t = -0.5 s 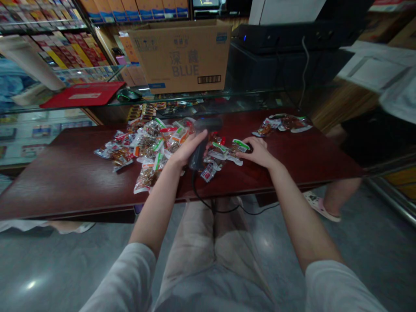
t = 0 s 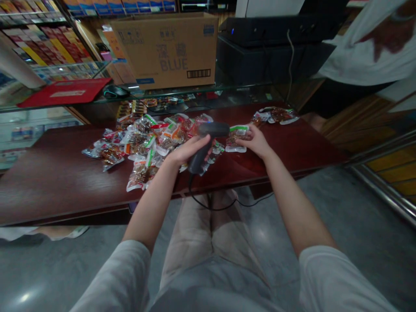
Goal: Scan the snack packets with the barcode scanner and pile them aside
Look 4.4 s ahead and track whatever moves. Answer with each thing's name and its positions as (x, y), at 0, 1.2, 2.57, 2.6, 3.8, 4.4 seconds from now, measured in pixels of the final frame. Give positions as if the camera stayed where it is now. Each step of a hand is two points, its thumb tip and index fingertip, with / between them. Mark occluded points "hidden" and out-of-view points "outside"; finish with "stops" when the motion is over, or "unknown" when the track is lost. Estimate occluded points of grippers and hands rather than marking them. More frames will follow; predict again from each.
black handheld barcode scanner: (205, 141) (207, 139) (197, 132) (197, 132) (203, 140) (204, 140)
snack packet with green label: (239, 138) (259, 122) (280, 124) stops
snack packet with green label: (216, 148) (216, 148) (213, 143) (213, 143) (225, 140) (227, 138)
left hand: (214, 136)/(214, 146) (214, 132)/(214, 144) (199, 122)/(207, 133) (200, 122)/(207, 134) (209, 131)/(211, 144) (210, 132)/(208, 147)
right hand: (235, 142)/(240, 130) (257, 125)/(268, 113) (217, 145)/(216, 140) (218, 144)/(217, 139) (221, 147)/(224, 133) (222, 147)/(225, 132)

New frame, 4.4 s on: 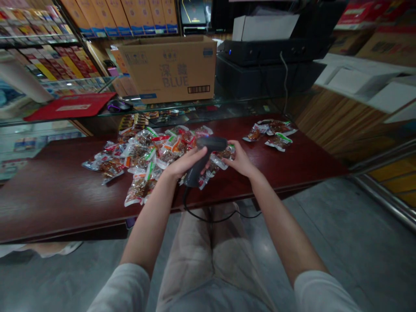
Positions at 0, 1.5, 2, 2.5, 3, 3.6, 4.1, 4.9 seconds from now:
black handheld barcode scanner: (204, 154) (194, 143) (194, 144) (195, 144) (197, 144) (205, 154) (208, 155) (209, 155)
snack packet with green label: (227, 152) (275, 143) stops
snack packet with green label: (215, 164) (215, 164) (215, 164) (215, 164) (219, 159) (246, 150) (246, 151) (254, 143)
left hand: (210, 147)/(208, 161) (194, 132)/(202, 141) (193, 132)/(203, 141) (194, 134)/(205, 144) (197, 136)/(207, 145) (209, 145)/(215, 158) (214, 147)/(215, 159) (214, 147)/(216, 161)
right hand: (222, 160)/(225, 144) (276, 143)/(275, 139) (270, 144)/(269, 141) (240, 152)/(240, 149) (221, 165)/(229, 157) (245, 155)/(252, 152) (245, 155)/(252, 153) (255, 147)/(262, 137)

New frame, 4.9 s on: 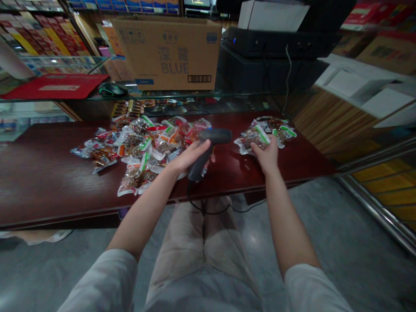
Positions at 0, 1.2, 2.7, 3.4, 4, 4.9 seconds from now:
black handheld barcode scanner: (207, 147) (185, 143) (173, 154) (182, 159) stops
snack packet with green label: (253, 139) (265, 131) (260, 134) stops
clear packet of reddish-brown snack: (199, 171) (199, 171) (209, 154) (214, 152) (215, 152) (230, 141)
left hand: (213, 140)/(214, 154) (187, 134)/(195, 144) (170, 141)/(186, 155) (183, 149)/(188, 165) (183, 148)/(188, 163) (181, 148)/(187, 169)
right hand: (252, 142)/(261, 133) (263, 136)/(263, 130) (210, 159)/(218, 151) (213, 155)/(222, 148) (213, 156)/(222, 149) (233, 143)/(242, 139)

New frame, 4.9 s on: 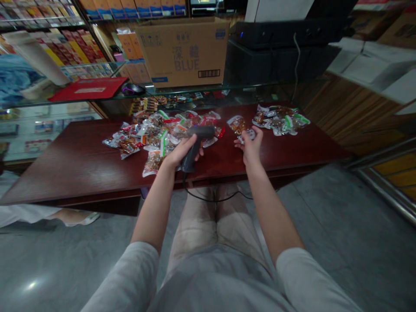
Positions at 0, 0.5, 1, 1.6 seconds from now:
black handheld barcode scanner: (196, 143) (196, 142) (186, 133) (184, 131)
clear packet of reddish-brown snack: (240, 127) (270, 126) (265, 131) (265, 131)
left hand: (196, 134)/(201, 154) (197, 134)/(202, 151) (178, 122)/(197, 134) (175, 121)/(195, 134)
right hand: (242, 131)/(251, 127) (273, 128)/(279, 122) (233, 130)/(233, 126) (208, 135)/(208, 127)

